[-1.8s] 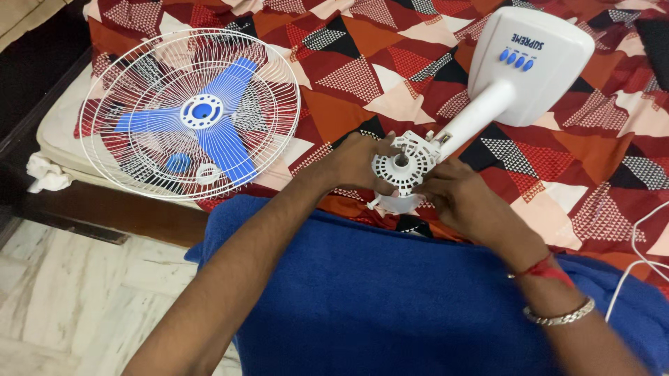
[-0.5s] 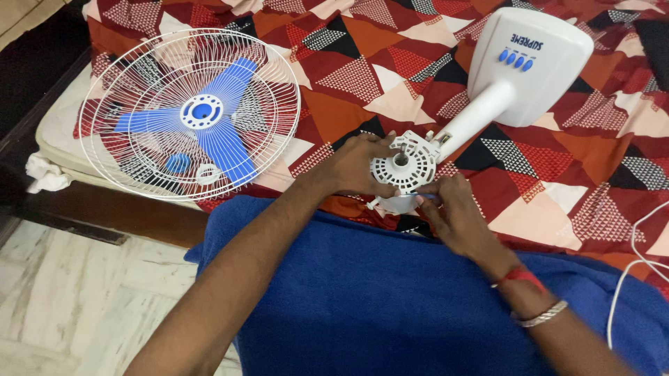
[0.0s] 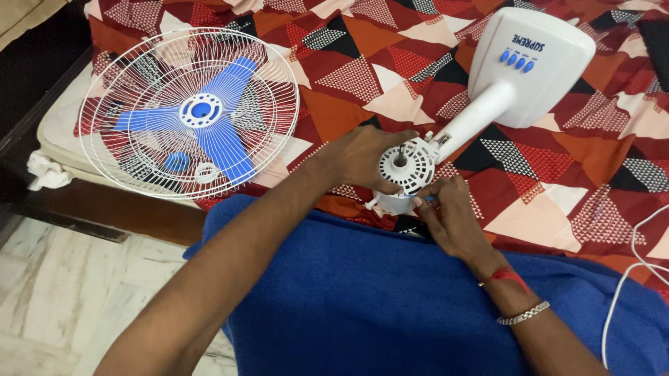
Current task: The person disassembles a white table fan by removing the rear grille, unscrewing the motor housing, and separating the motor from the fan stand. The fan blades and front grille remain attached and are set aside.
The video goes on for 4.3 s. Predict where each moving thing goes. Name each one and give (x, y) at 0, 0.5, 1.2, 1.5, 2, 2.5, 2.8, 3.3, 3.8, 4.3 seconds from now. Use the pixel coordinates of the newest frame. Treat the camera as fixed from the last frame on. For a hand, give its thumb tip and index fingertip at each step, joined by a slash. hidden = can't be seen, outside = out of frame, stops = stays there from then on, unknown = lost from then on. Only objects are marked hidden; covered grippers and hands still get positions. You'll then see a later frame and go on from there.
small blue screwdriver: (428, 198) (425, 195) (421, 196) (424, 195) (417, 197) (414, 202) (404, 201) (401, 201) (401, 202) (402, 207)
left hand: (393, 194)/(413, 131) (393, 192)/(419, 143) (390, 208)/(406, 161) (391, 202)/(397, 174) (388, 199)/(405, 162) (382, 195)/(401, 157) (381, 193)/(404, 155) (382, 190)/(398, 157) (383, 189)/(393, 155) (382, 194)/(421, 138)
right hand: (417, 204)/(421, 195) (416, 201)/(418, 196) (412, 201)/(415, 194) (417, 201)/(423, 197) (430, 204)/(426, 201) (421, 203)/(416, 209) (410, 207)/(415, 211) (407, 207)/(403, 219) (407, 207)/(402, 219) (407, 212)/(402, 211)

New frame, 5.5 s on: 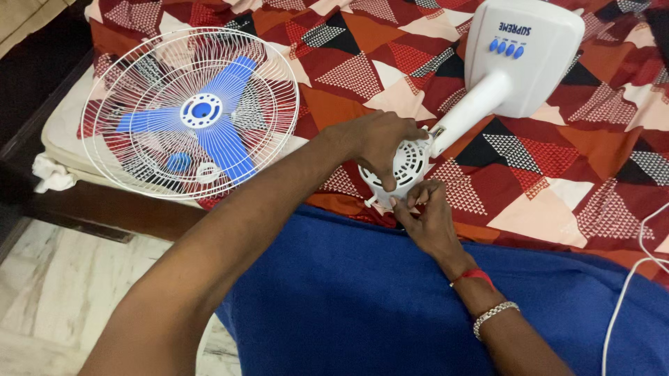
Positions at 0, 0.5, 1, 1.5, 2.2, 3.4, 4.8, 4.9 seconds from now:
right hand: (395, 202)/(420, 194) (407, 199)/(425, 199) (397, 202)/(389, 207) (398, 201)/(389, 205) (398, 201)/(390, 208) (393, 205)/(381, 208) (391, 216)/(382, 216) (402, 210)/(393, 207)

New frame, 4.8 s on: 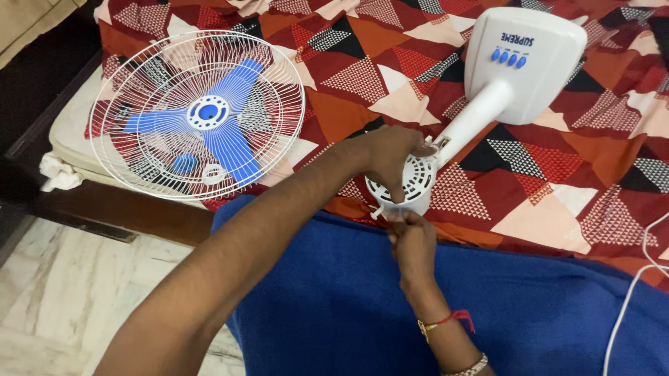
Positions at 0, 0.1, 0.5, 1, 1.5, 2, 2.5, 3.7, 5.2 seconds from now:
round white perforated motor cover: (409, 178) (410, 178) (414, 179) (414, 182) (412, 185) (403, 178) (393, 170) (413, 172) (417, 183)
small blue screwdriver: (400, 213) (407, 213) (433, 215) (436, 214) (439, 214) (442, 213) (427, 198) hidden (460, 209)
left hand: (391, 202)/(430, 151) (394, 205)/(430, 150) (397, 208)/(426, 154) (399, 210)/(431, 157) (399, 216)/(429, 159) (397, 210)/(416, 149) (396, 199)/(372, 158) (426, 210)/(385, 148) (433, 213)/(391, 150)
right hand: (397, 223)/(388, 222) (408, 217)/(399, 214) (414, 199)/(415, 205) (422, 201)/(417, 208) (408, 219)/(414, 211) (412, 212)/(426, 198) (428, 205)/(425, 186) (440, 201)/(430, 192) (449, 202)/(433, 216)

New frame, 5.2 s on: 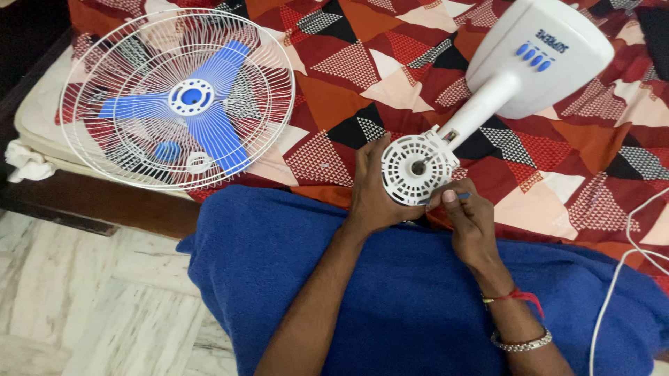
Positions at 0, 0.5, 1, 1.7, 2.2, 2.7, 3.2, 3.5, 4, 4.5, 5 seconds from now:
small blue screwdriver: (460, 196) (461, 198) (456, 199) (443, 201) (439, 200) (442, 206) (443, 208) (448, 206) (476, 210) (483, 145) (471, 165)
left hand: (431, 200)/(388, 134) (434, 202)/(388, 138) (430, 203)/(386, 137) (431, 209)/(394, 133) (425, 199)/(395, 151) (426, 208)/(400, 157) (419, 203)/(400, 177) (422, 196)/(399, 171) (431, 203)/(401, 143) (433, 206)/(391, 137) (433, 210)/(390, 139)
right hand: (449, 189)/(432, 204) (445, 192)/(430, 203) (440, 191)/(427, 202) (450, 192)/(435, 196) (445, 195)/(440, 187) (441, 201)/(445, 195) (437, 204)/(441, 196) (434, 201)/(440, 206) (467, 203)/(480, 207) (481, 159)/(485, 160) (454, 159)/(444, 154)

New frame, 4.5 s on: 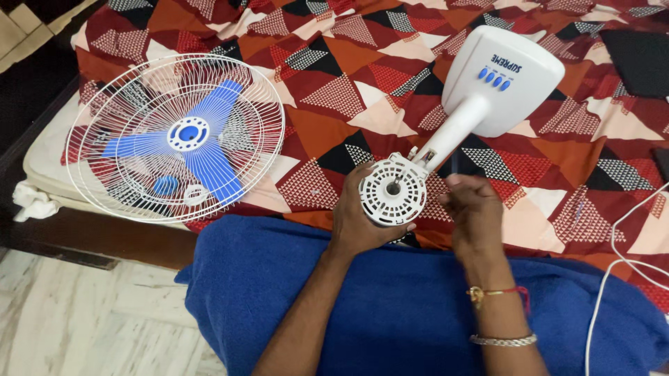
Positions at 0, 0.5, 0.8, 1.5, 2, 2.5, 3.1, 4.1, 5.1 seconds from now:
round white perforated motor cover: (393, 191) (393, 194) (395, 193) (399, 190) (397, 185) (380, 141) (306, 124) (318, 108) (324, 108)
small blue screwdriver: (455, 169) (448, 187) (456, 184) (444, 190) (433, 195) (430, 179) (427, 159) (410, 195) hidden
left hand: (412, 227)/(369, 166) (413, 231)/(369, 167) (410, 231)/(364, 165) (420, 226)/(367, 160) (417, 232)/(352, 155) (392, 205)/(336, 137) (330, 152)/(259, 118) (333, 130)/(300, 99) (354, 163)/(344, 164)
right hand: (454, 182)/(458, 182) (431, 183)/(422, 179) (437, 177)/(427, 173) (418, 238)/(419, 174) (402, 198)/(415, 172) (404, 137)/(422, 138) (399, 139)/(417, 157) (383, 189)/(385, 171) (434, 177)/(441, 154)

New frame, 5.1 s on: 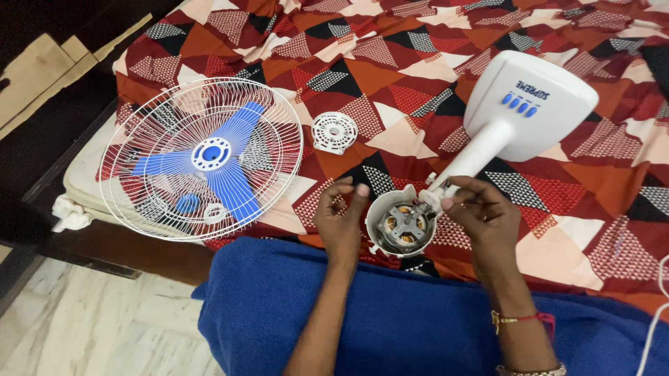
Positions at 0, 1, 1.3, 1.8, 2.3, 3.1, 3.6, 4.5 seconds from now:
small blue screwdriver: hidden (564, 218) (604, 234) (600, 230) (602, 234) (606, 242) stops
left hand: (363, 188)/(354, 189) (425, 257)/(375, 189) (426, 254)/(376, 187) (427, 255)/(376, 187) (428, 256)/(376, 186) (407, 266)/(395, 192) (414, 256)/(396, 201) (416, 249)/(393, 201)
right hand: (444, 207)/(452, 183) (568, 233)/(571, 220) (604, 237)/(610, 233) (599, 232)/(615, 237) (526, 198)/(537, 198) (438, 216)/(440, 210) (446, 213)/(455, 201) (453, 194)/(437, 161)

